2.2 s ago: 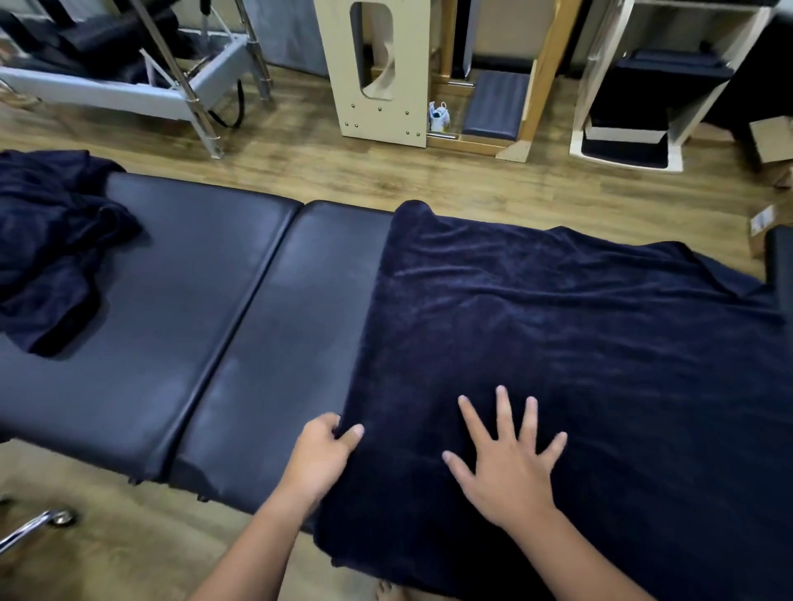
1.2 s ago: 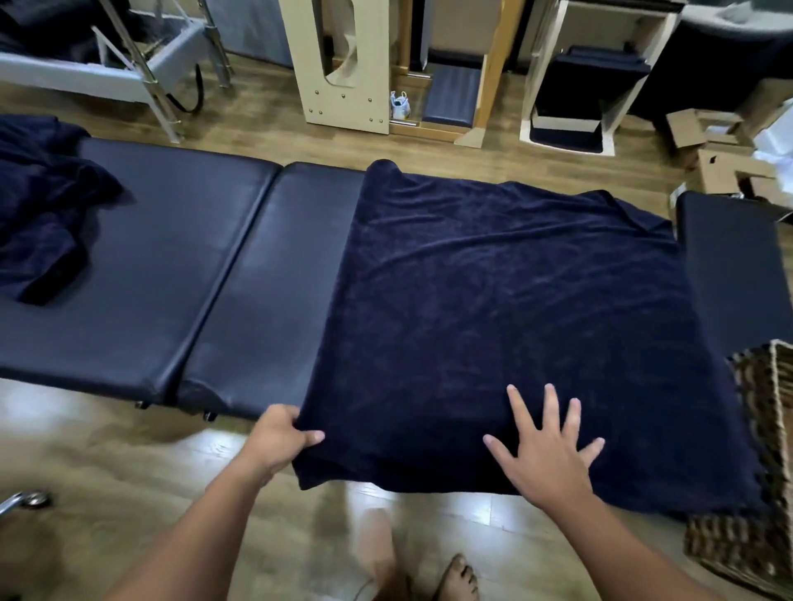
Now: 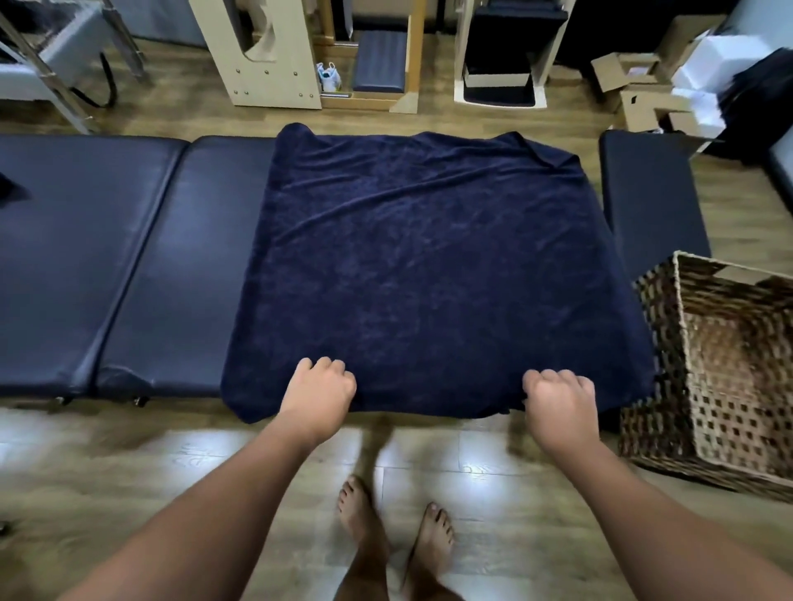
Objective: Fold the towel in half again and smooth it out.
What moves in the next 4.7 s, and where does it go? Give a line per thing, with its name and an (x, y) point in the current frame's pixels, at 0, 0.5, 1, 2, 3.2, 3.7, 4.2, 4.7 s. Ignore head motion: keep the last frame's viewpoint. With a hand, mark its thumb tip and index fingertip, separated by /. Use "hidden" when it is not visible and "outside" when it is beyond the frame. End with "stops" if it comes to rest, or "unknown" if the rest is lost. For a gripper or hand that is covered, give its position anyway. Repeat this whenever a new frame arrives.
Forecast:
navy towel with white logo: (434, 263) (437, 267) (429, 258) (438, 237) (439, 236) (435, 228) (436, 238) (440, 254)
left hand: (326, 390)/(337, 385) (372, 394)/(372, 355) (408, 284)/(396, 248) (418, 151)/(408, 149) (385, 145)/(382, 143) (409, 154)/(396, 139) (374, 246)/(363, 215) (373, 350)/(361, 304)
right hand: (552, 434)/(540, 415) (507, 389)/(525, 357) (471, 297)/(486, 260) (552, 169)/(552, 165) (553, 155)/(549, 152) (492, 148)/(503, 142) (478, 265)/(494, 230) (472, 341)/(493, 299)

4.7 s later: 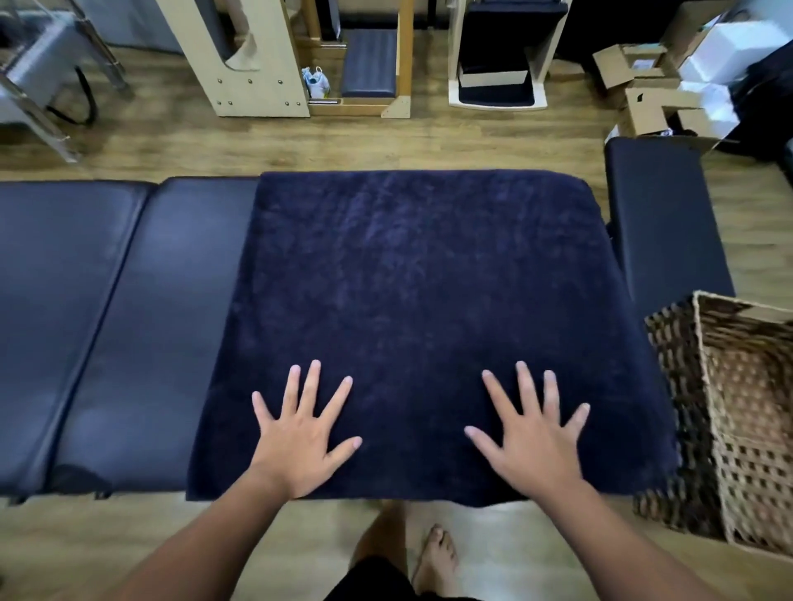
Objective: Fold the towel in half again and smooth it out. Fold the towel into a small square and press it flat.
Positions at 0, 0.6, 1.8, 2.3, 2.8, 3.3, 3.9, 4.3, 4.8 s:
navy towel with white logo: (431, 320) (435, 333) (414, 228) (423, 221) (421, 225) (420, 230) (429, 232) (427, 227) (422, 258)
left hand: (358, 436)/(345, 379) (275, 502)/(294, 489) (287, 171)/(296, 170) (375, 254)/(364, 237) (372, 273)/(381, 265) (385, 304)/(399, 282) (399, 277)/(405, 274) (363, 283)/(373, 264) (344, 335)/(353, 318)
right hand: (470, 425)/(492, 371) (570, 517)/(559, 472) (554, 178)/(543, 175) (483, 239)/(486, 232) (554, 273)/(577, 266) (613, 279)/(628, 283) (655, 283)/(663, 290) (548, 301)/(535, 272) (547, 344)/(533, 322)

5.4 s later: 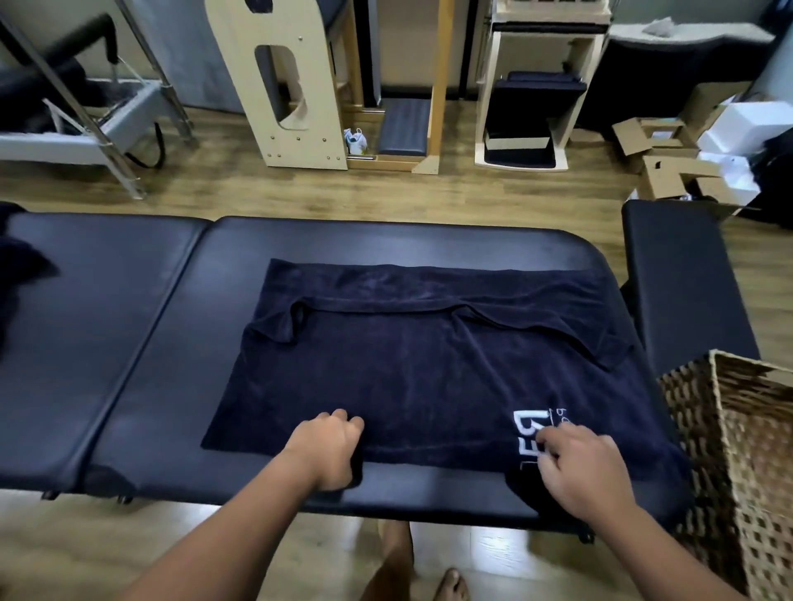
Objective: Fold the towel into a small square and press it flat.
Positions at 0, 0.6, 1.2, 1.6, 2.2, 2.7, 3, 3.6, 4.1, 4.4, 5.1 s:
navy towel with white logo: (436, 372) (433, 366) (422, 349) (423, 341) (414, 327) (368, 331) (360, 334) (369, 328) (410, 341) (413, 347) (417, 342)
left hand: (345, 458)/(347, 439) (308, 342)/(322, 292) (296, 273)/(294, 278) (299, 278)/(307, 250) (278, 345)/(264, 339) (242, 367)/(231, 378) (219, 394)/(218, 409) (288, 387)/(262, 353) (370, 335)/(343, 300) (421, 335)/(432, 290) (474, 277)/(465, 274)
right hand: (551, 463)/(549, 461) (508, 330)/(509, 300) (534, 285)/(536, 285) (517, 279)/(519, 264) (327, 300)/(324, 282) (273, 257)/(282, 261) (269, 258)/(281, 265) (272, 334)/(270, 309) (387, 330)/(391, 299) (463, 314)/(474, 283) (561, 311)/(563, 303)

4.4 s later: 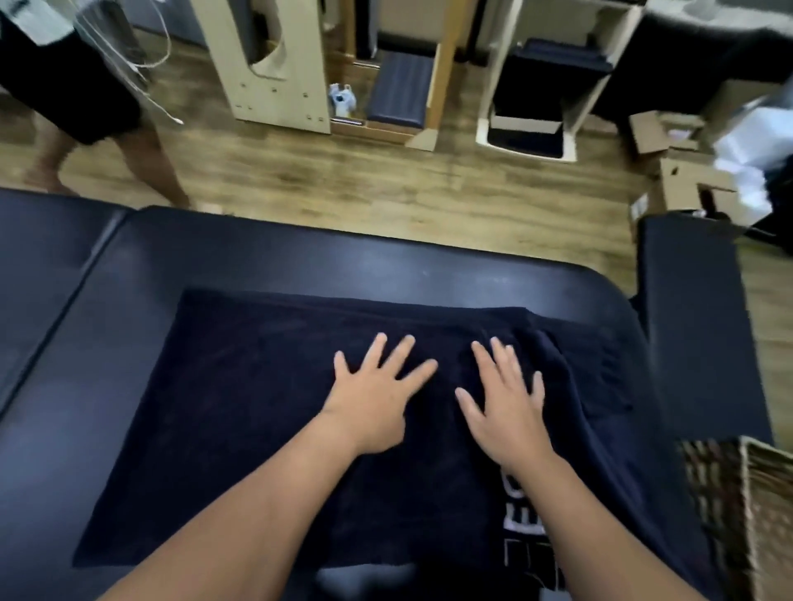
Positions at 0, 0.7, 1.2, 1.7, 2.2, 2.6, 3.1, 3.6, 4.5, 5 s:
navy towel with white logo: (390, 427) (396, 420) (403, 403) (439, 414) (458, 407) (418, 421) (413, 437) (417, 445) (461, 429) (434, 443)
left hand: (403, 412)/(422, 349) (478, 334)/(467, 327) (516, 374)/(522, 336) (537, 402)/(574, 362) (628, 430)/(641, 378) (497, 412)/(519, 393) (372, 442)/(366, 388) (433, 508)/(443, 436) (611, 385)/(642, 391) (559, 350)/(587, 362)
right hand: (460, 387)/(477, 343) (584, 389)/(586, 375) (605, 359)/(626, 344) (562, 429)/(576, 405) (586, 525)/(616, 485) (567, 541)/(591, 476) (457, 567)/(498, 487) (531, 589)/(527, 564) (651, 551)/(670, 553) (590, 561)/(602, 512)

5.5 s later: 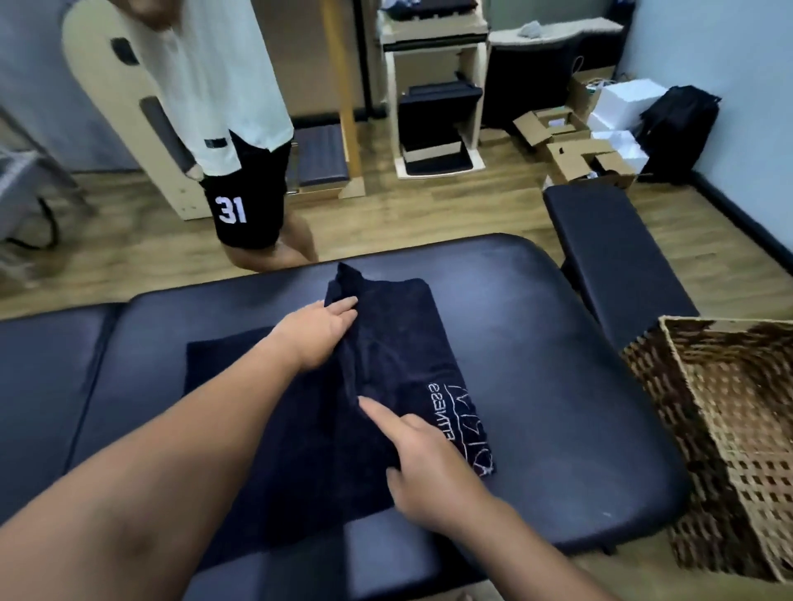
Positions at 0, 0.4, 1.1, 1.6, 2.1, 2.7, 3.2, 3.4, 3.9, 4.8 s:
navy towel with white logo: (341, 409) (281, 420) (271, 423) (282, 413) (275, 411) (273, 419) (270, 424) (276, 414) (272, 422) (262, 422)
left hand: (331, 333)/(356, 307) (210, 371)/(243, 335) (225, 414)/(195, 378) (260, 373)/(225, 340) (267, 449)/(246, 411) (203, 584)/(222, 539) (303, 458)/(326, 425) (371, 427)/(399, 400) (366, 448)/(365, 400) (177, 533)/(196, 509)
right hand: (399, 465)/(362, 390) (231, 509)/(200, 440) (286, 460)/(312, 409) (282, 356)/(305, 309) (288, 473)/(289, 407) (380, 455)/(403, 443) (404, 494)/(397, 465) (415, 475)/(421, 481) (377, 494)/(386, 470) (395, 485)/(385, 455)

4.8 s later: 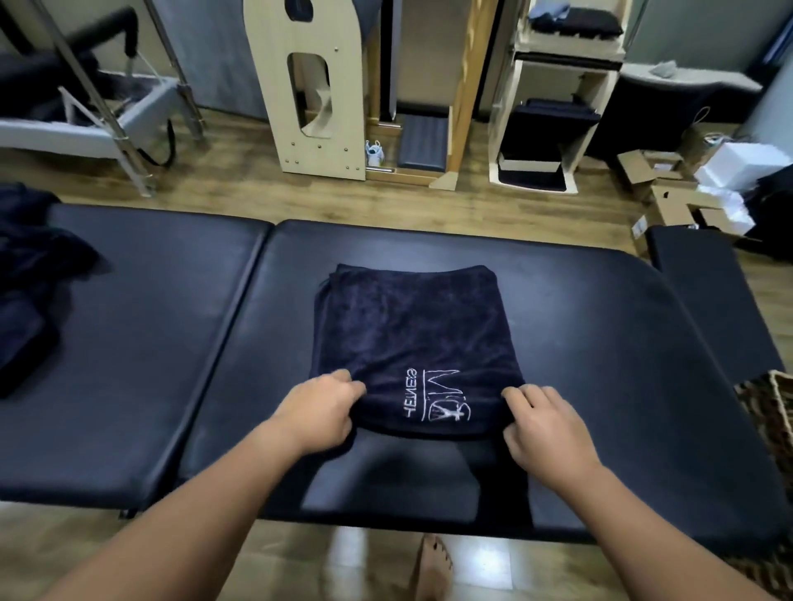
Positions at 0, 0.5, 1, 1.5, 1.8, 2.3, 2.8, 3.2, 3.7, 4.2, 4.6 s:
navy towel with white logo: (419, 347) (413, 292) (416, 272) (412, 273) (410, 273) (433, 271) (561, 271) (638, 245) (641, 238) (641, 255) (641, 255)
left hand: (339, 414)/(351, 401) (342, 278)/(341, 266) (396, 288)/(390, 261) (391, 290)/(379, 259) (380, 291)/(355, 266) (404, 293)/(378, 265) (521, 297)/(489, 263) (582, 287)/(549, 241) (576, 276)/(544, 241) (485, 392)/(462, 392) outside
right hand: (526, 434)/(518, 408) (490, 265)/(492, 262) (479, 258)/(487, 251) (438, 292)/(459, 265) (444, 294)/(468, 268) (453, 304)/(479, 278) (568, 305)/(596, 283) (626, 280)/(653, 255) (625, 275)/(648, 249) (532, 378)/(527, 361) outside/(405, 581)

